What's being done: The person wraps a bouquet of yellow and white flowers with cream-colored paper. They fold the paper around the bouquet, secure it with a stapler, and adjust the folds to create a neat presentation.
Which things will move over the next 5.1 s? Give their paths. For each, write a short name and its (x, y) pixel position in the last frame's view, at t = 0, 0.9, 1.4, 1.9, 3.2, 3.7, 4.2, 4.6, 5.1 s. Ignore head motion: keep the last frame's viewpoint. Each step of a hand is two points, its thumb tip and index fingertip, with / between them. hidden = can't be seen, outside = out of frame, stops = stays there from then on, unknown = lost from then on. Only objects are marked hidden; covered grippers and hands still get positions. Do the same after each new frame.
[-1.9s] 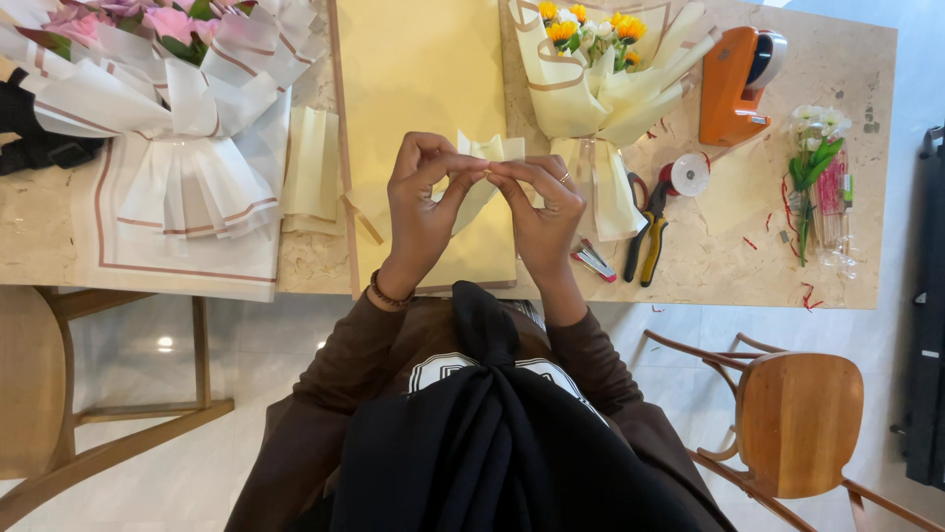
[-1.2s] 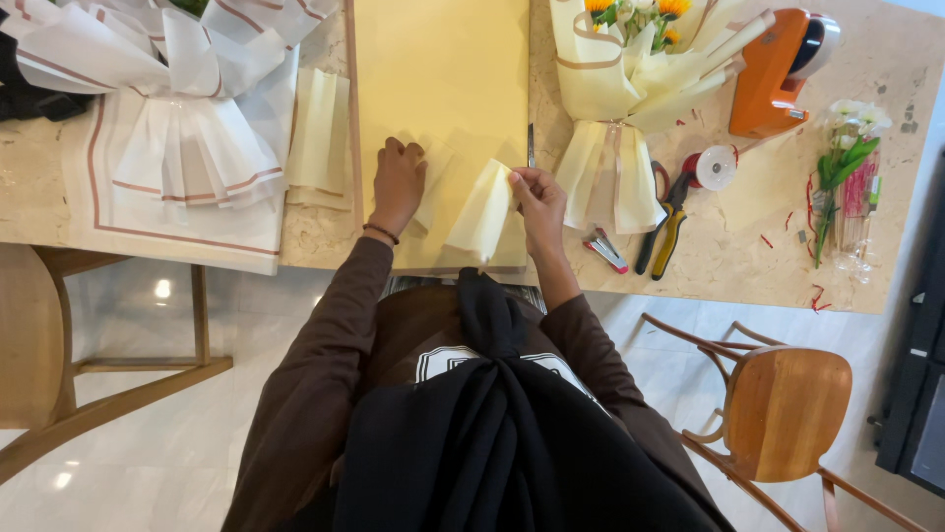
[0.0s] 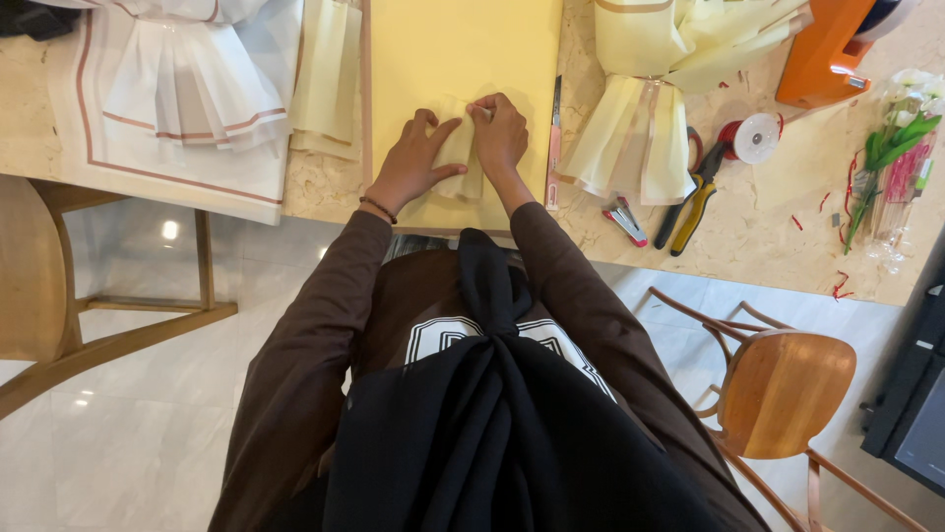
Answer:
pleated cream paper piece with tan edge: (458, 151) (463, 152) (489, 199) (491, 216) (746, 70) (798, 65) (848, 43) (805, 49) (761, 58)
left hand: (475, 173)/(464, 124) (473, 138)/(444, 91) (508, 153)/(503, 134) (518, 158)/(512, 153) (745, 118)/(734, 94) (760, 125)/(740, 95) (786, 102)/(762, 86) (805, 93)/(771, 79) (772, 96)/(731, 74)
right hand: (472, 106)/(474, 112) (473, 107)/(478, 104) (513, 143)/(516, 137) (525, 154)/(526, 154) (763, 117)/(746, 124) (816, 107)/(783, 119) (750, 151)/(759, 132) (694, 125)/(696, 122) (665, 138)/(673, 132)

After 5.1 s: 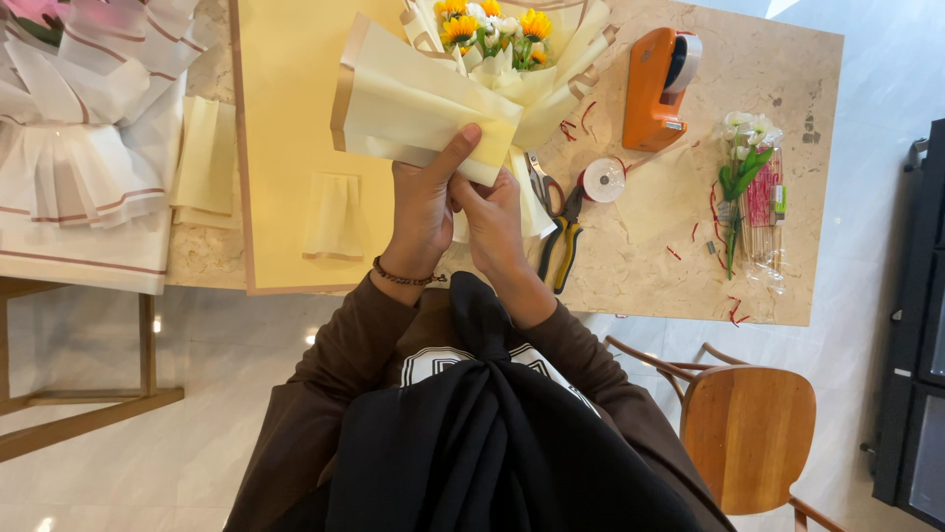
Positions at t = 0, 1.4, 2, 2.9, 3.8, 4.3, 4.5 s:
pleated cream paper piece with tan edge: (425, 108) (459, 175) (390, 140) (604, 211) stops
pleated cream paper piece with tan edge: (335, 216) (335, 216) (335, 216) (350, 204) (460, 175) (444, 185) (456, 201)
small pink and silver stapler: hidden (516, 237) (504, 284) (505, 271) stops
left hand: (483, 138)/(463, 125) (494, 224)/(477, 185) (434, 173)/(419, 156) (361, 222)/(322, 178) (432, 161)/(411, 142) (452, 184)/(438, 175) (471, 207)/(456, 194)
right hand: (448, 183)/(455, 178) (507, 257)/(506, 213) (482, 300)/(490, 274) (622, 181)/(634, 162) (467, 228)/(478, 201) (454, 233)/(481, 202) (480, 195)/(498, 175)

